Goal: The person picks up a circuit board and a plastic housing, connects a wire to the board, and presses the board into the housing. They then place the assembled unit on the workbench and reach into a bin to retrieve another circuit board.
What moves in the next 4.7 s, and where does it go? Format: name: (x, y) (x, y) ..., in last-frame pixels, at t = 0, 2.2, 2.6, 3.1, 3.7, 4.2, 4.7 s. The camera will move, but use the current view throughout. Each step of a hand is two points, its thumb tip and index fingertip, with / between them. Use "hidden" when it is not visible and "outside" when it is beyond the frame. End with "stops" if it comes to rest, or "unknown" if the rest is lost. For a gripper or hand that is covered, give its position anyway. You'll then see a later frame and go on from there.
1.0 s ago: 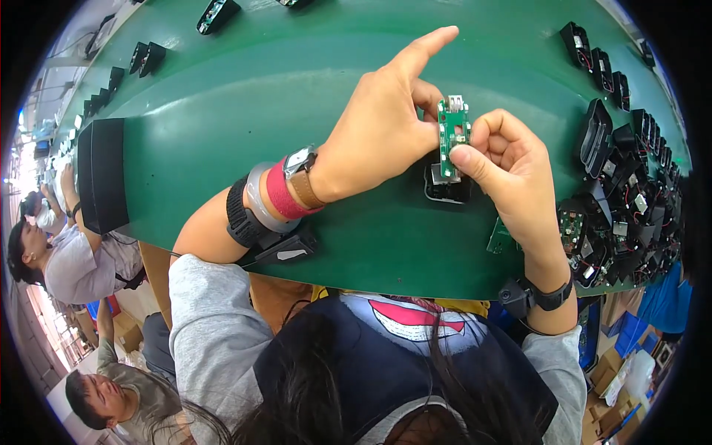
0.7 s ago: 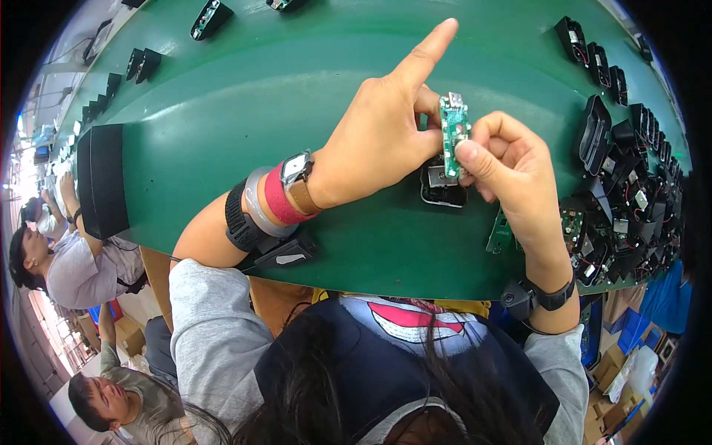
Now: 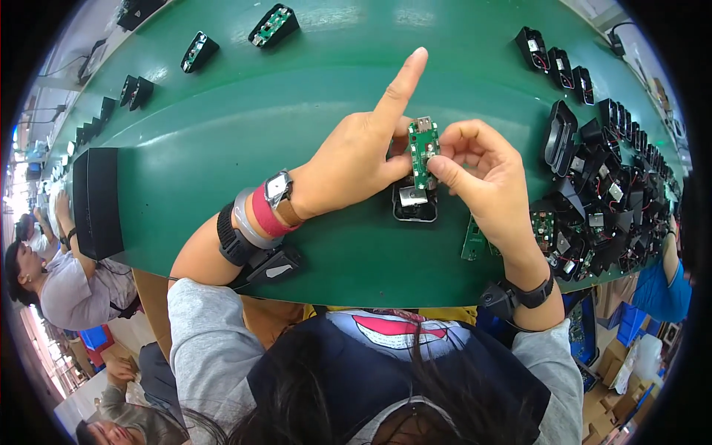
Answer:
green circuit board: (424, 152) (426, 161) (421, 157) (422, 155) (429, 166) (422, 164) (419, 173)
left hand: (412, 158)/(410, 50) (413, 206)/(425, 130) (419, 203)/(419, 116) (417, 195)/(424, 113) (407, 201)/(443, 127) (408, 200)/(443, 125) (421, 204)/(419, 97)
right hand: (431, 162)/(439, 146) (438, 172)/(445, 123) (432, 161)/(431, 149) (435, 156)/(435, 151) (445, 167)/(445, 162) (432, 166)/(431, 164) (432, 155)/(428, 128)

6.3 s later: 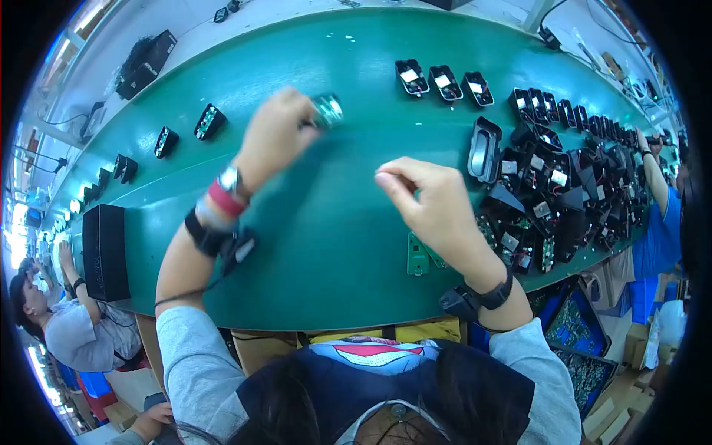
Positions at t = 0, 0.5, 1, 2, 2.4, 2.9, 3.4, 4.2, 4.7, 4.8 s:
green circuit board: (327, 110) (285, 99) stops
black plastic housing: (324, 113) (286, 103) stops
green circuit board: (435, 254) (435, 254) (418, 221) (310, 174) (316, 165) (354, 189) (360, 203) (359, 203) (355, 193) (357, 194)
black plastic housing: (412, 78) (412, 78) (412, 78) (364, 176) (359, 181) (375, 211) stops
left hand: (318, 134)/(309, 120) (409, 216)/(440, 219) (395, 222)/(400, 212) (308, 189)/(313, 172) (317, 182)/(311, 132) (345, 206)/(360, 149) (344, 213)/(369, 159) (355, 218)/(365, 183) (355, 220)/(358, 173) (361, 226)/(357, 168)
right hand: (383, 180)/(384, 176) (543, 111)/(532, 116) (454, 129)/(449, 127) (381, 203)/(382, 178) (386, 203)/(369, 194) (370, 196)/(366, 189) (365, 202)/(361, 196) (363, 195)/(359, 184) (370, 201)/(366, 193) (373, 201)/(369, 193)

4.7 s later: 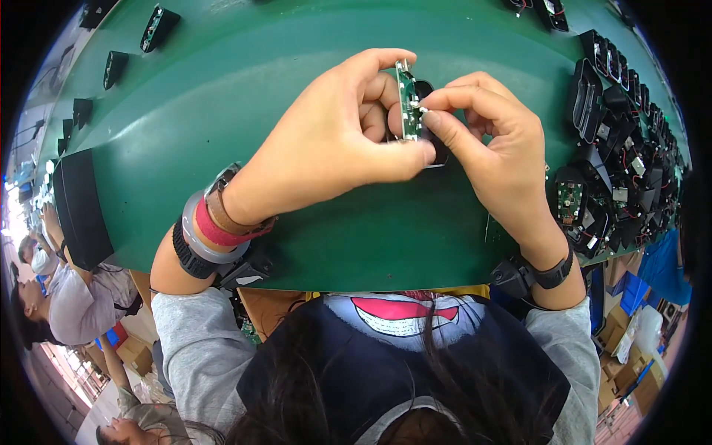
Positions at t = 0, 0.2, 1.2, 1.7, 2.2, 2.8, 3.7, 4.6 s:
green circuit board: (408, 102) (412, 104) (425, 111) (423, 113) (423, 111) (433, 115) (429, 128) outside
black plastic housing: (425, 128) (425, 128) (425, 128) (425, 128) (425, 128) (436, 119) (428, 131) outside
left hand: (410, 147)/(415, 72) (417, 158)/(414, 65) (417, 171)/(454, 72) (411, 178)/(445, 73) (417, 168)/(429, 17) (422, 161)/(434, 103) (398, 149)/(426, 118) (510, 20)/outside
right hand: (433, 120)/(428, 107) (438, 120)/(434, 107) (448, 126)/(449, 113) (442, 121)/(460, 70) (440, 121)/(435, 65) (456, 101)/(429, 69) (446, 168)/(448, 149) (448, 123)/(459, 114)

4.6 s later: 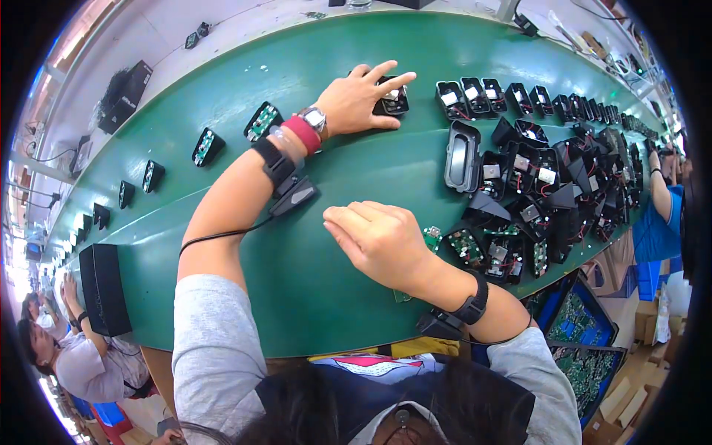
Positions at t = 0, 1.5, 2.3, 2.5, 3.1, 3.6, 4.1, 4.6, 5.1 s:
black plastic housing: (392, 97) (413, 72) hidden hidden hidden hidden hidden hidden hidden
green circuit board: (402, 295) (402, 295) (402, 295) (402, 295) (402, 295) (394, 248) (374, 228) (333, 199) (355, 185)
black plastic housing: (452, 100) (452, 100) (452, 100) (452, 100) (452, 100) (452, 100) (457, 93) (373, 202) (373, 217)
left hand: (394, 121)/(410, 71) (403, 86)/(395, 63) (226, 355)/(209, 353) (227, 348)/(208, 345) (354, 255)/(385, 245) (384, 249)/(388, 242) (364, 226)/(364, 184) (328, 201)/(319, 158) (350, 186)/(354, 160)
right hand: (329, 229)/(332, 221) (321, 245)/(325, 239) (342, 217)/(343, 210) (372, 214)/(372, 205) (475, 247)/(475, 237) (465, 111)/(481, 95) (456, 93)/(461, 71) (368, 217)/(369, 175) (378, 203)/(377, 196)

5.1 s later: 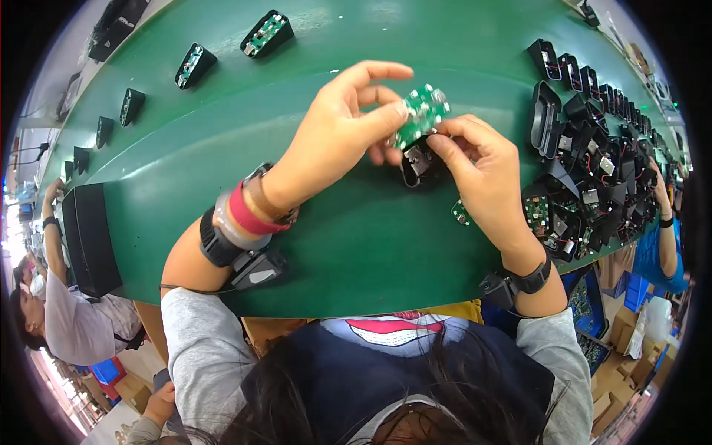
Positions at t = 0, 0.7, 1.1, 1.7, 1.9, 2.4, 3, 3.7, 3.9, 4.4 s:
green circuit board: (419, 116) (419, 166) (419, 155) (438, 158) (436, 154) (433, 151) (421, 150) (441, 162) (439, 155) (431, 150)
black plastic housing: (421, 161) (392, 176) stops
left hand: (410, 116)/(412, 83) (422, 138)/(436, 124) (413, 132)/(412, 124) (435, 180)/(439, 117) (446, 192)/(441, 119) (417, 121)/(425, 121) (432, 212)/(429, 118) (435, 222)/(460, 130) (434, 199)/(449, 132) (422, 185)/(435, 124)
right hand: (432, 145)/(432, 135) (423, 161)/(419, 150) (430, 166)/(423, 144) (434, 139)/(432, 129) (435, 135)/(432, 127) (440, 142)/(438, 132) (443, 137)/(438, 133) (451, 161)/(452, 150) (439, 165)/(442, 151) (441, 150)/(444, 144)

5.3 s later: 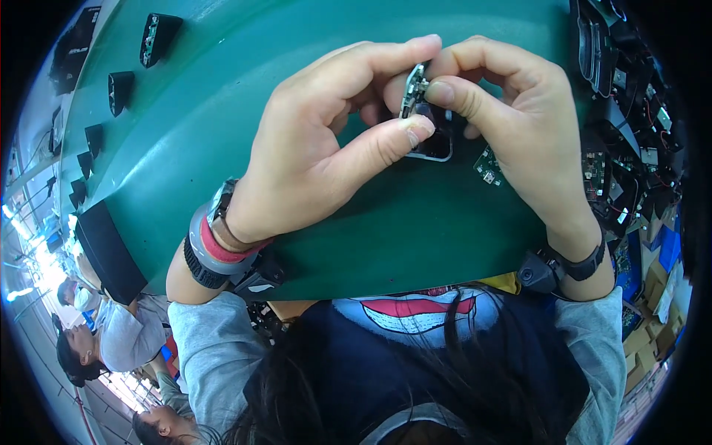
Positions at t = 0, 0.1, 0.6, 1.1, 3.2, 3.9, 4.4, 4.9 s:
green circuit board: (413, 91) (411, 89) (424, 99) (422, 117) (424, 134) outside stops
black plastic housing: (429, 131) (429, 131) (429, 131) (418, 122) (421, 136) outside stops
green circuit board: (489, 166) (489, 166) (489, 166) (489, 166) (489, 166) (489, 166) (425, 137) (289, 25)
left hand: (415, 133)/(419, 43) (418, 134)/(418, 45) (427, 196)/(385, 0) (422, 178)/(399, 94) (398, 147)/(432, 113) (477, 128)/(494, 63) (434, 155)/(440, 104) (318, 23)/outside
right hand: (432, 93)/(432, 78) (431, 79)/(432, 42) (446, 105)/(418, 45) (440, 115)/(409, 62) (457, 167)/(450, 137) unknown

